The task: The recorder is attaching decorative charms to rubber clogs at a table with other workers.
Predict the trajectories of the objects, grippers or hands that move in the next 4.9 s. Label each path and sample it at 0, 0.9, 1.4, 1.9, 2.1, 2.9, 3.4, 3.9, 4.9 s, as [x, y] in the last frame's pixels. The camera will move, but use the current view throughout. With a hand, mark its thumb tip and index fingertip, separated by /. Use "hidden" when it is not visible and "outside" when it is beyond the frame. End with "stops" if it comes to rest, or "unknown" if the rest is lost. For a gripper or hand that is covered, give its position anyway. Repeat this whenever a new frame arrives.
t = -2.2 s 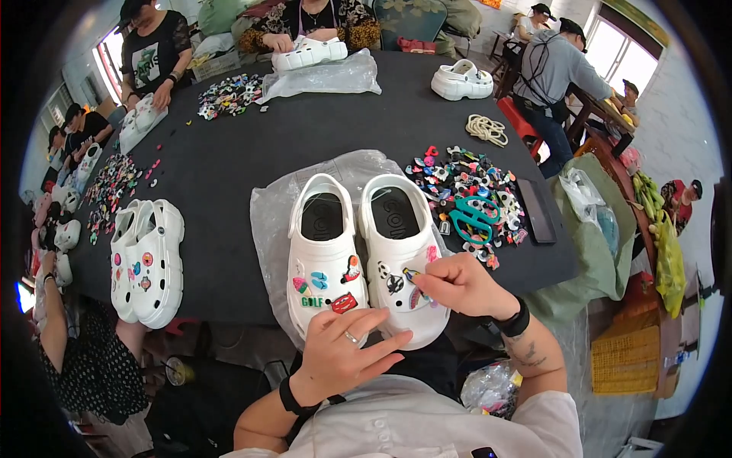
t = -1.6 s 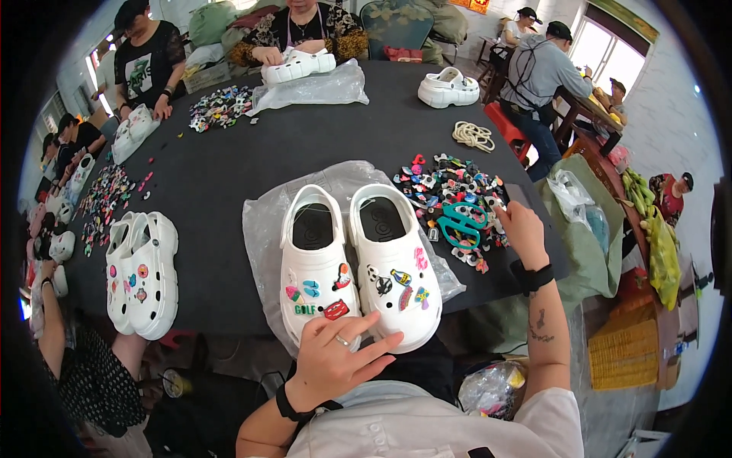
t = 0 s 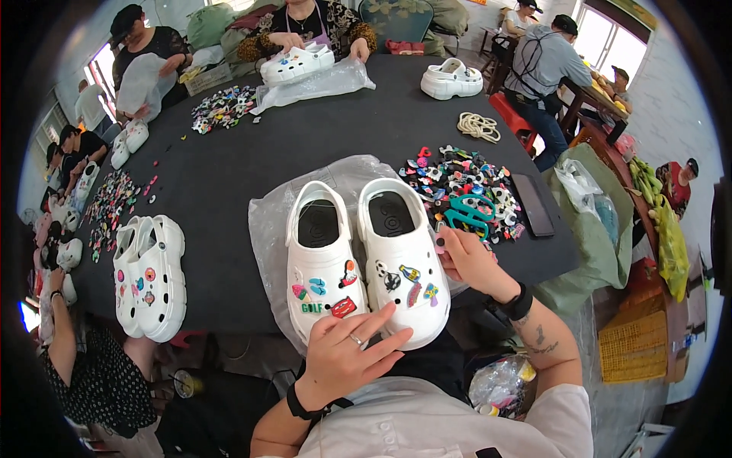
pink and green watermelon charm: [300, 291] [300, 291] [300, 291] [300, 291] [300, 291] [304, 293] [301, 291] [303, 289] [314, 281]
left hand: [395, 352]/[409, 332] [360, 344]/[345, 331] [330, 306]/[301, 317] [297, 302]/[301, 311] [294, 301]/[301, 315] [306, 270]/[294, 287] [292, 269]/[292, 284] [317, 324]/[311, 324] [333, 275]/[308, 284]
right hand: [440, 231]/[433, 248] [469, 235]/[485, 230] [364, 352]/[346, 308] [370, 349]/[348, 307] [372, 348]/[349, 308] [369, 348]/[349, 309] [369, 347]/[349, 307] [370, 353]/[356, 304] [490, 221]/[501, 216]

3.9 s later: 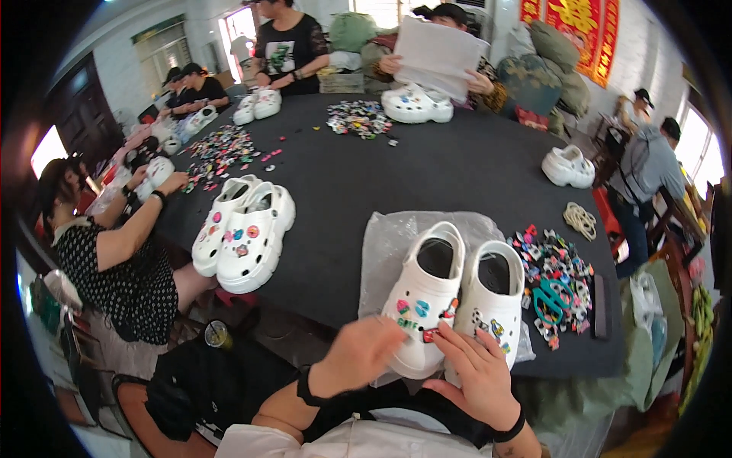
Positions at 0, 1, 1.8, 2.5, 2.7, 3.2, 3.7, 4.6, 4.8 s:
pink and green watermelon charm: [403, 307] [410, 304] [410, 304] [408, 304] [408, 304] [407, 304] [454, 405] hidden hidden
left hand: [400, 340]/[395, 339] [430, 306]/[401, 305] [432, 315]/[405, 308] [416, 320]/[414, 310] [412, 311]/[412, 306] [403, 311]/[400, 312] [444, 416]/[437, 401] [177, 442]/outside [177, 429]/outside
right hand: [428, 382]/[440, 337] [564, 309]/[573, 308] [441, 380]/[447, 342] [440, 377]/[436, 344] [440, 376]/[436, 343] [443, 373]/[440, 341] [448, 412]/[456, 401] [561, 316]/[568, 304] [511, 333]/[525, 324]

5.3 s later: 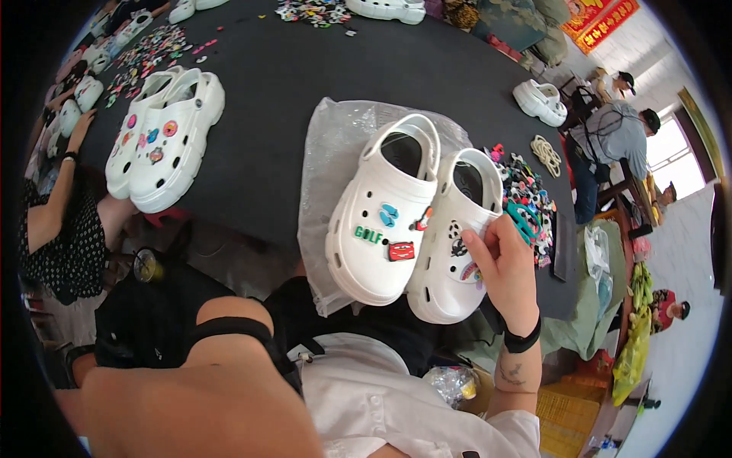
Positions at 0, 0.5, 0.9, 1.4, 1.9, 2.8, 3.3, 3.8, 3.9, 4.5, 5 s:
black and white shoe charm: [459, 247] [459, 247] [459, 247] [459, 247] [459, 247] [459, 247] [459, 247] [456, 248] [456, 247] [461, 244] [477, 248]
right hand: [465, 236]/[491, 248] [469, 243]/[481, 250] [453, 253]/[476, 251] [460, 246]/[477, 250] [471, 248]/[475, 257] [546, 253]/[548, 266] [522, 256]/[526, 272] [423, 267]/[463, 258] [426, 264]/[463, 258] [446, 262]/[461, 262] [474, 252]/[471, 261]

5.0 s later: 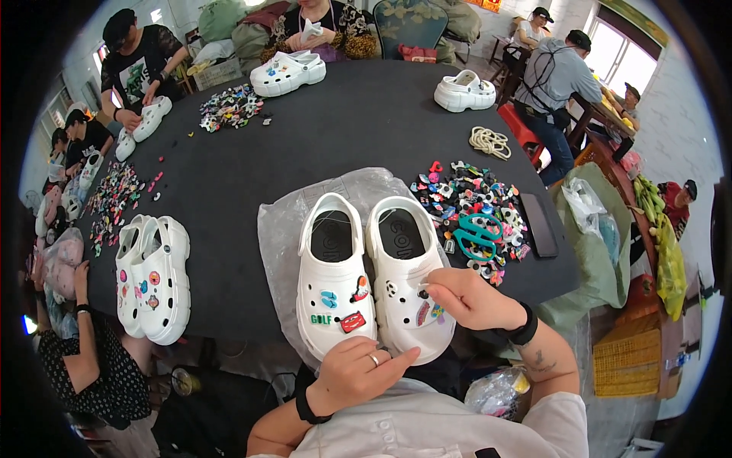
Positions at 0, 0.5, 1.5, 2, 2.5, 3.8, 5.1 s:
white clog with GOLF and red car charms: [333, 275] [333, 275] [333, 281] [353, 289] [328, 279] stops
white clog with rainbow and football charms: [408, 275] [408, 275] [405, 284] [423, 292] [403, 289] stops
clear empty plastic bag: [282, 235] [282, 235] [289, 249] [268, 288] [223, 311] [390, 333] [409, 237]
left hand: [396, 363]/[415, 351] [395, 365]/[414, 353] [306, 331]/[299, 312] [220, 318]/[222, 319] [181, 346]/[186, 325] [370, 324]/[369, 282] [411, 360]/[427, 336]
right hand: [428, 291]/[433, 296] [505, 249]/[516, 262] [365, 303]/[351, 254] [405, 303]/[399, 273] [370, 316]/[346, 221] [428, 340]/[392, 291] [406, 289]/[397, 241]

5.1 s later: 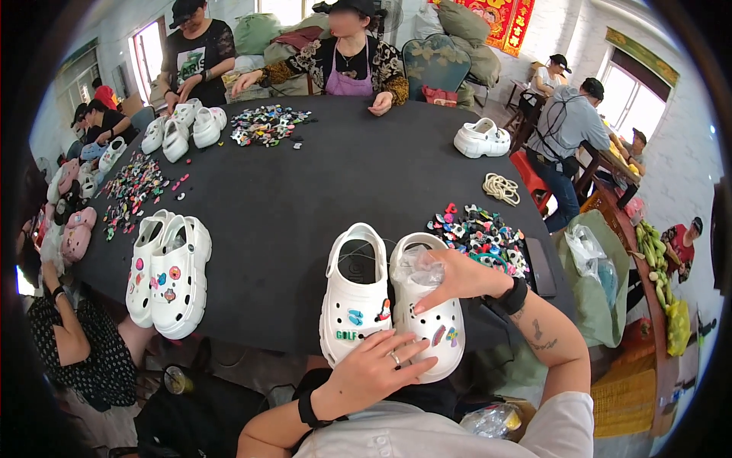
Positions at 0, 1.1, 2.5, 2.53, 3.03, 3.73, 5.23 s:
white clog with GOLF and red car charms: [356, 295] [356, 295] [360, 302] [360, 301] [318, 298] [204, 283] [212, 288]
white clog with rainbow and football charms: [427, 305] [427, 305] [421, 307] [419, 308] [378, 296] [259, 276] [269, 278]
pair of white clogs with pink and orange charms: [168, 273] [168, 273] [168, 273] [168, 273] [168, 273] [168, 273] [142, 257]
left hand: [416, 380]/[433, 358] [420, 380]/[435, 358] [392, 328]/[387, 276] [392, 317]/[383, 262] [381, 296]/[365, 263] [235, 279]/[229, 254] [159, 292]/[135, 280]
right hand: [419, 314]/[413, 271] [411, 323]/[398, 253] [428, 390]/[461, 306] [426, 390]/[461, 305] [391, 372]/[412, 303] [427, 318]/[427, 299] [420, 326]/[422, 316]

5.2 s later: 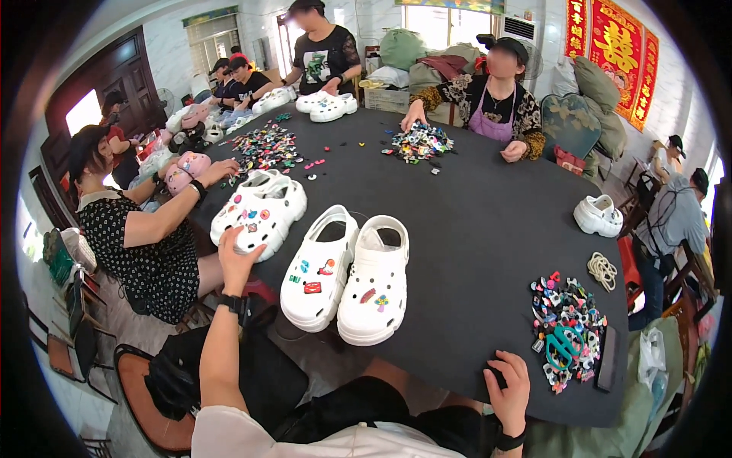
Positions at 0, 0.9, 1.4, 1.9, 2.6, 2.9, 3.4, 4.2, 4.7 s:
white clog with GOLF and red car charms: [317, 268] [317, 268] [286, 247] [286, 220] [325, 235] stops
white clog with rainbow and football charms: [375, 279] [375, 267] [333, 246] [316, 233] [333, 239] stops
pair of white clogs with pink and orange charms: [257, 213] [265, 200] stops
white clogs wrapped in a plastic bag: [651, 355] [651, 355] [651, 355] [651, 355] [651, 355] [651, 355] [651, 355] [657, 350] [687, 359]
left hand: [260, 249]/[240, 229] [391, 328]/[399, 310] [341, 291]/[345, 276] [308, 265]/[311, 250] [378, 299]/[378, 284] [380, 304]/[379, 297] [397, 309]/[393, 300] [378, 302]/[378, 294] [417, 318]/[424, 310]
right hand: [488, 374]/[494, 366] [486, 374]/[493, 366] [483, 374]/[490, 365] [474, 368]/[482, 361] [642, 380]/[648, 374] [614, 406]/[614, 407] [644, 368]/[653, 361] [668, 355]/[667, 361] unknown

